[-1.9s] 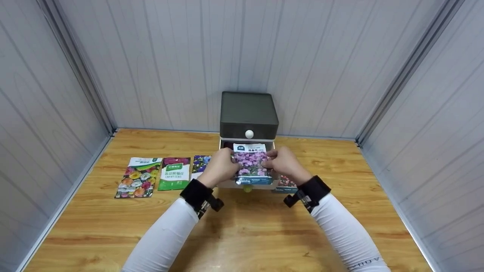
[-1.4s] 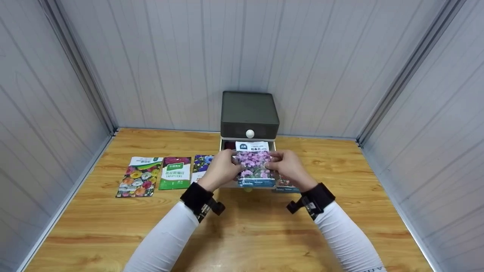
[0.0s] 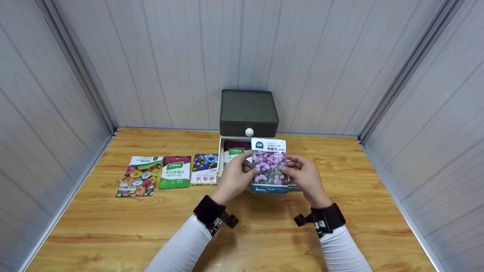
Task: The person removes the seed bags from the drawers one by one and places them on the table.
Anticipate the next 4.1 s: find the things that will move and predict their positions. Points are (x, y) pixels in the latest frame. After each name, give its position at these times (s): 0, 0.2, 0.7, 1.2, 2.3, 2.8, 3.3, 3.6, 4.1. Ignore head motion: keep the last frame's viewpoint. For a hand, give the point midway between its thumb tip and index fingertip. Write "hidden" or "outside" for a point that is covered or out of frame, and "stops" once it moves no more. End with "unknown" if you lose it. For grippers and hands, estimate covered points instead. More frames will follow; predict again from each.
pink flower seed packet with white and blue bands: (269, 165) (273, 166) (280, 165) (288, 163) (308, 164) (311, 166) (311, 170) (314, 171) (316, 170)
left hand: (252, 160) (256, 161) (263, 162) (272, 161) (299, 174) (302, 179) (302, 181) (303, 180) (305, 184)
right hand: (280, 160) (284, 160) (292, 158) (299, 156) (319, 157) (322, 158) (319, 165) stops

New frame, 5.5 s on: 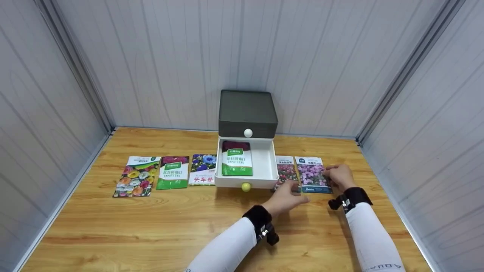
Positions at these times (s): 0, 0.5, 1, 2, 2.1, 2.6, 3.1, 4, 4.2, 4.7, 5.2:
green and magenta impatiens seed packet: (237, 159) (237, 159) (237, 159) (237, 159) (237, 159) (237, 159) (242, 158) stops
left hand: (302, 190) (308, 187) (298, 171) (239, 149) (237, 148) (238, 156) (236, 163) (247, 163) (247, 162) (245, 165) (242, 163)
right hand: (321, 170) (322, 164) (311, 157) (284, 144) (282, 143) (263, 149) (253, 156) (252, 162) stops

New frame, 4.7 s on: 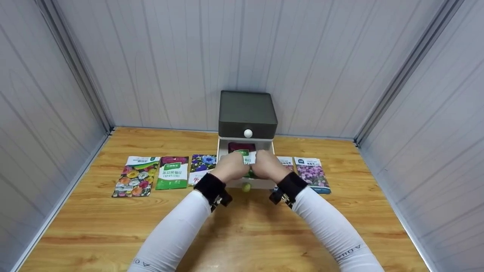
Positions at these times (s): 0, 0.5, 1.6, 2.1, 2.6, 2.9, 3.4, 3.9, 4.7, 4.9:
green and magenta impatiens seed packet: (247, 158) (245, 159) (247, 160) (248, 162) (249, 163) (249, 164) (250, 165) (252, 165) (261, 163) (265, 163)
left hand: (245, 165) (242, 163) (233, 159) (232, 162) (234, 167) (235, 169) (235, 165) (236, 164) (246, 162) (250, 163)
right hand: (251, 163) (250, 164) (256, 159) (257, 161) (258, 165) (258, 165) (258, 166) (261, 167) (272, 166) (276, 165)

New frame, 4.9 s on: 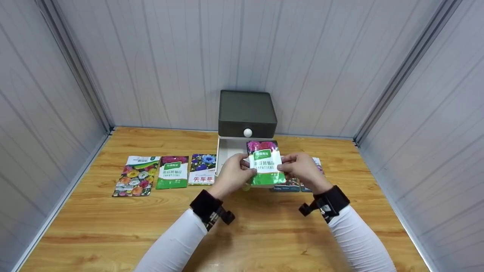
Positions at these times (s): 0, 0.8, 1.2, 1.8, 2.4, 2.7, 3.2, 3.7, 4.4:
green and magenta impatiens seed packet: (265, 162) (278, 162) (284, 162) (295, 162) (304, 161) (308, 162) (314, 164) (321, 168) (334, 172)
left hand: (250, 162) (264, 162) (271, 162) (282, 163) (296, 172) (302, 179) (307, 184) (306, 189) (301, 194)
right hand: (276, 164) (288, 163) (293, 161) (304, 161) (314, 160) (318, 161) (323, 164) (330, 169) (344, 171)

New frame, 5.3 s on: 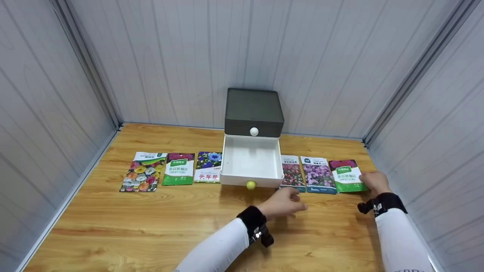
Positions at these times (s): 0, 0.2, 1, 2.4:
left hand: (301, 199) (301, 200) (298, 199) (231, 130)

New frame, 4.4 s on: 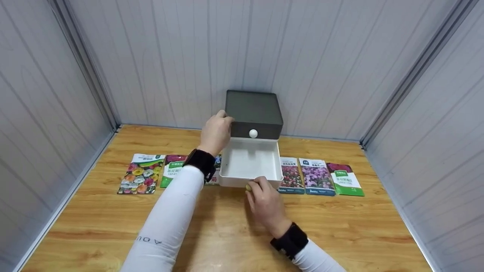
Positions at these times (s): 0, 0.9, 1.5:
white drawer with yellow knob: (251, 165) (252, 160) (252, 155)
right hand: (245, 185) (247, 176) (247, 167)

